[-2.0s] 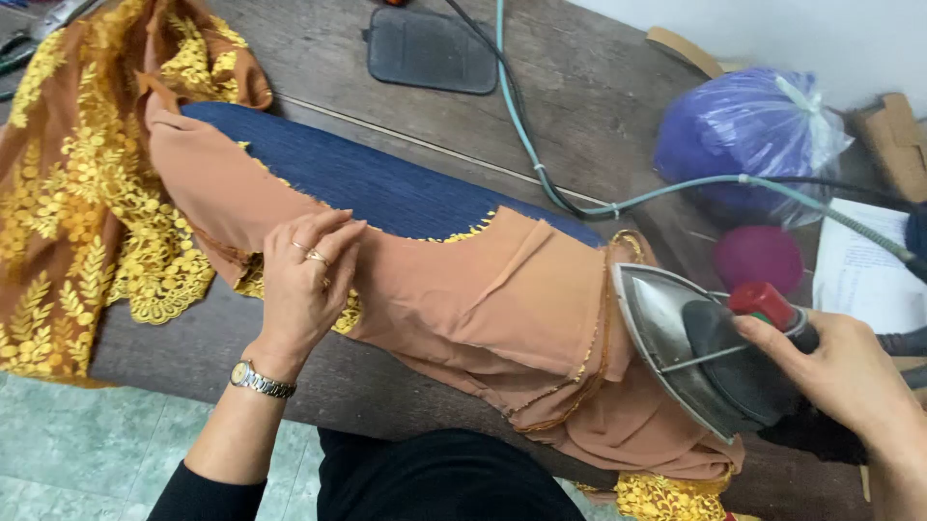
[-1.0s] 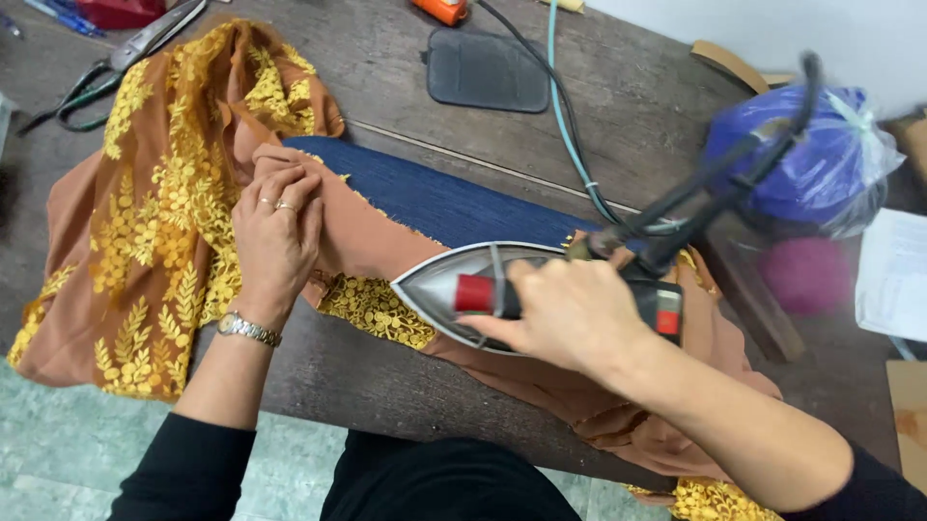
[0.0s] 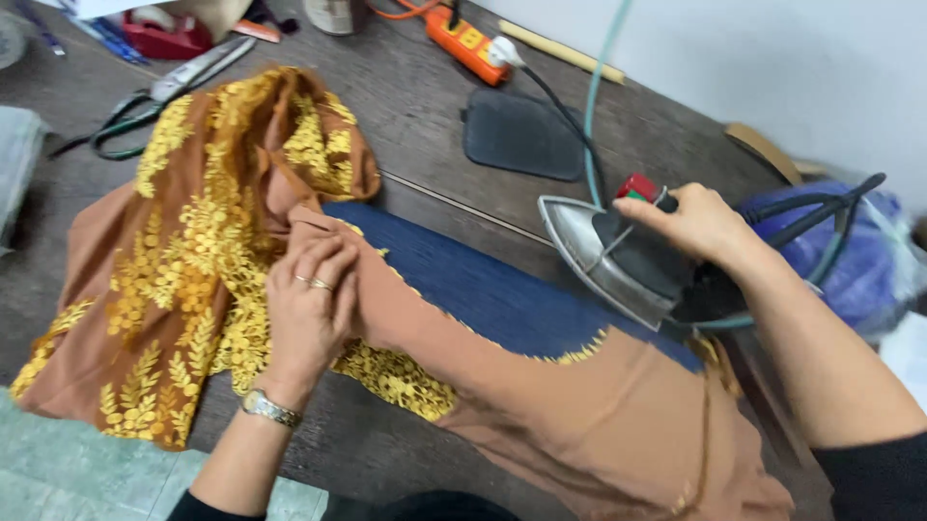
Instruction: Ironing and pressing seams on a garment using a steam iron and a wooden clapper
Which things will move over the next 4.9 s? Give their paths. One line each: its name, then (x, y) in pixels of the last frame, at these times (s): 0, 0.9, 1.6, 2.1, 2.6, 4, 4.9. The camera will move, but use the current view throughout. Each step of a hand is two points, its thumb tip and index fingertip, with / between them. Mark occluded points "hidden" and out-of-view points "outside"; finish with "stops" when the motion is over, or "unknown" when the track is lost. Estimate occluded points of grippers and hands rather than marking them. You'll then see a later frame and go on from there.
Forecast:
steam iron: (647, 260) (528, 147) stops
dark wooden clapper: (768, 405) hidden (758, 361) (796, 362) (746, 472) (810, 406) (873, 431)
left hand: (355, 275)/(357, 251) (319, 233)/(325, 218) (502, 303)/(506, 273) (505, 292)/(507, 269) stops
right hand: (619, 208)/(657, 235) (583, 157)/(590, 140) (748, 395)/(776, 372) (756, 373)/(796, 360) (631, 445)/(659, 395) (680, 369)/(692, 330) (758, 408)/(785, 380)

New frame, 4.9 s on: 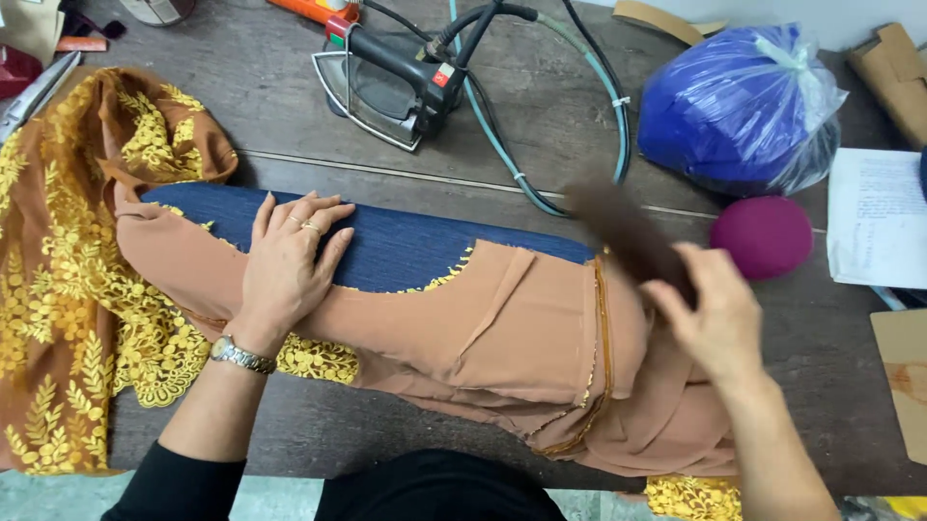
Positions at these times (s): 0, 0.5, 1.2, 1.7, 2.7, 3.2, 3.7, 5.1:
dark wooden clapper: (647, 258) (707, 259) (715, 257) stops
tan dress with yellow lace: (380, 326) (380, 326) (386, 328) (377, 328) (404, 281) (398, 280) (403, 291) (459, 296)
left hand: (348, 231)/(350, 206) (349, 232)/(351, 207) (144, 214)/(152, 192) (128, 219)/(117, 218) (182, 121)/(166, 108) (324, 329)/(309, 297) (342, 342)/(309, 321) (550, 202)/(496, 216)
right hand: (649, 285)/(673, 249) (705, 278)/(735, 267) (607, 270)/(597, 262) (624, 272)/(616, 264) (619, 215)/(620, 213) (683, 260)/(664, 257) (657, 296)/(671, 337) (730, 217)/(814, 199)

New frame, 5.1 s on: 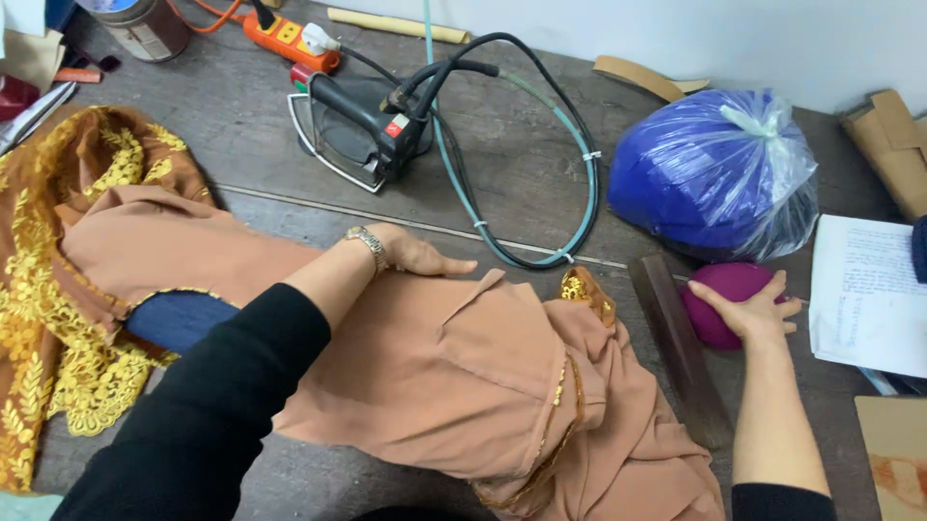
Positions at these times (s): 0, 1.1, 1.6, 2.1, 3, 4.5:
round magenta pressing cushion: (733, 302) (405, 230) (377, 258) (345, 291) hidden hidden
tan dress with yellow lace: (384, 355) (324, 412) (330, 374) (315, 374) (350, 321) (315, 324)
left hand: (481, 267)/(441, 270) (454, 419)/(415, 377) (408, 304)/(392, 301) (302, 346)/(247, 319) (361, 232)/(359, 238) (380, 400)/(353, 273)
right hand: (693, 287)/(786, 275) (418, 298)/(410, 169) (490, 307)/(470, 342) (542, 359)/(537, 351) (529, 230)/(532, 257) (415, 264)/(396, 215)

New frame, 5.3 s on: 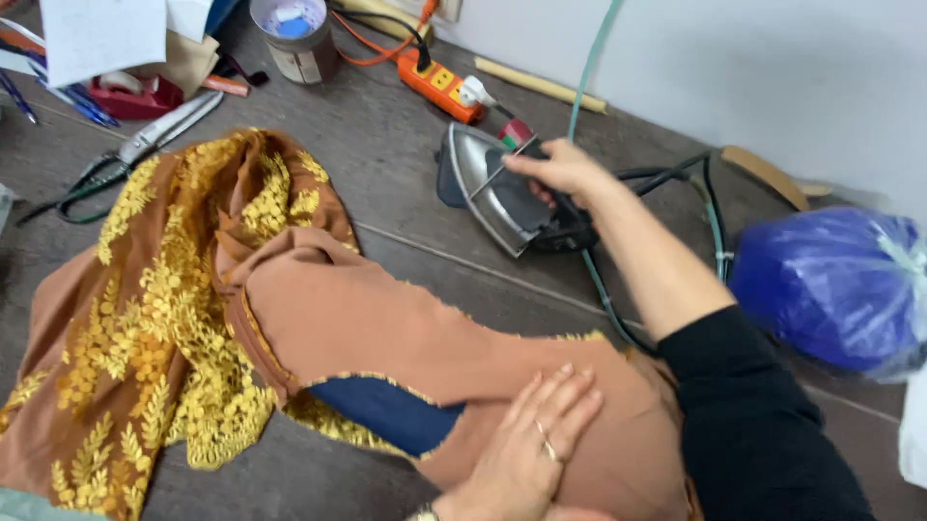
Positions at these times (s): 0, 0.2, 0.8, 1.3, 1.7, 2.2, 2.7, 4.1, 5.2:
steam iron: (521, 191) (611, 209) outside outside outside (799, 362) (502, 189) stops
dark wooden clapper: outside outside outside outside outside outside hidden (772, 407) (816, 441)
left hand: outside/(594, 396) outside/(590, 398) (504, 516)/(489, 434) (423, 417)/(440, 388) (428, 400)/(436, 376) (287, 390)/(300, 364) (158, 429)/(172, 409) (429, 431)/(442, 411) (481, 411)/(491, 384)
right hand: (502, 162)/(528, 162) (598, 150)/(628, 189) (715, 481)/(756, 502) (581, 496)/(687, 495) (773, 503)/outside (789, 282)/(865, 353) (484, 165)/(504, 157) (763, 440)/(799, 420) (817, 491)/(862, 438)

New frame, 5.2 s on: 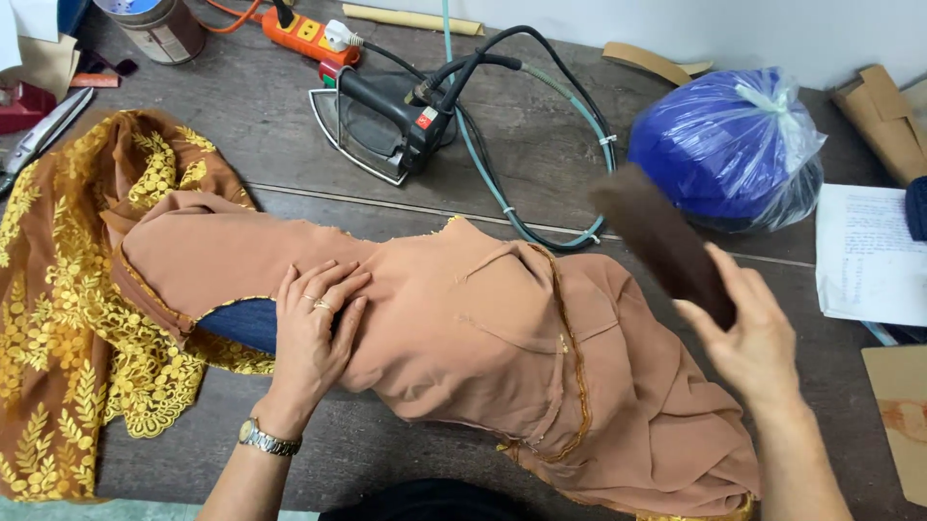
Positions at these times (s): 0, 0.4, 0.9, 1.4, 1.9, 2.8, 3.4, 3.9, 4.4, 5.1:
dark wooden clapper: (674, 260) (709, 306) (702, 294) (716, 315) stops
round magenta pressing cushion: hidden hidden hidden hidden hidden (524, 239) (551, 178) stops
tan dress with yellow lace: (398, 311) (398, 311) (395, 313) (395, 312) (407, 320) (413, 343) (442, 326) (435, 314) (412, 320) (402, 326)
left hand: (363, 301)/(367, 276) (364, 268)/(368, 244) (408, 230)/(411, 235) (440, 226)/(429, 256) (458, 203)/(455, 235) (541, 205)/(520, 189) (561, 156)/(507, 153) (529, 231)/(508, 230) (249, 259)/(260, 216) (191, 343)/(175, 293)
right hand: (682, 305)/(709, 246) (711, 330)/(734, 300) (703, 306)/(717, 280) (527, 202)/(492, 255) (599, 312)/(599, 324) (622, 377)/(602, 368) (627, 290)/(621, 292) (593, 222)/(589, 222) (672, 342)/(658, 336) (651, 368)/(645, 407)

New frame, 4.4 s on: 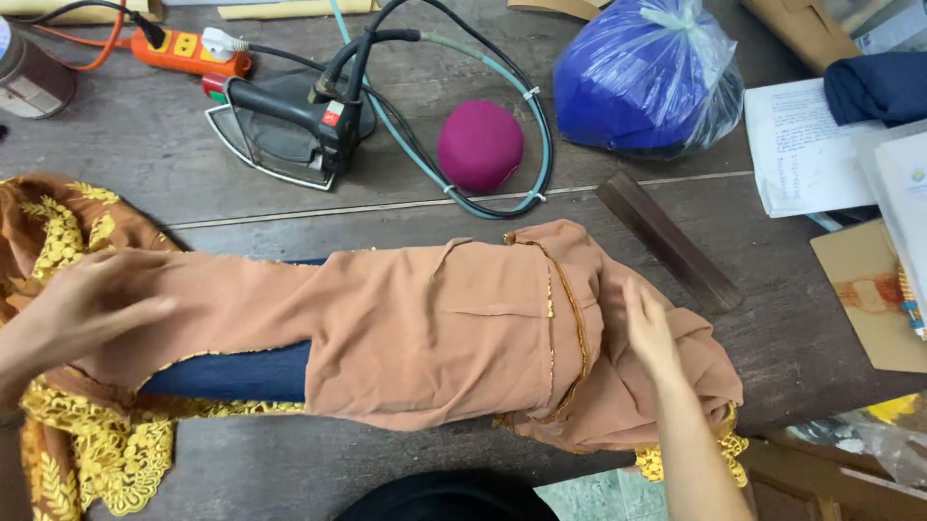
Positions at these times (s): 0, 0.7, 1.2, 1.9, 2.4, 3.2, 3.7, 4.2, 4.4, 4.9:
tan dress with yellow lace: (369, 326) (356, 337) (349, 340) (372, 324) (367, 310) (375, 323) (377, 327) (382, 328) (384, 327) (389, 323)
left hand: (175, 308)/(177, 260) (140, 409)/(101, 365) (131, 395)/(103, 362) (172, 291)/(152, 265) (114, 236)/(90, 243) (337, 331)/(311, 299) (338, 361)/(312, 330) (335, 348)/(310, 321) (350, 352)/(332, 324) (343, 324)/(320, 316)
right hand: (629, 283)/(617, 279) (614, 314)/(617, 352) (618, 327)/(647, 361) (554, 215)/(540, 213) (518, 187)/(546, 211) (561, 219)/(540, 227) (581, 228)/(609, 258) (548, 225)/(542, 272) (576, 228)/(583, 264) (565, 246)/(578, 275)

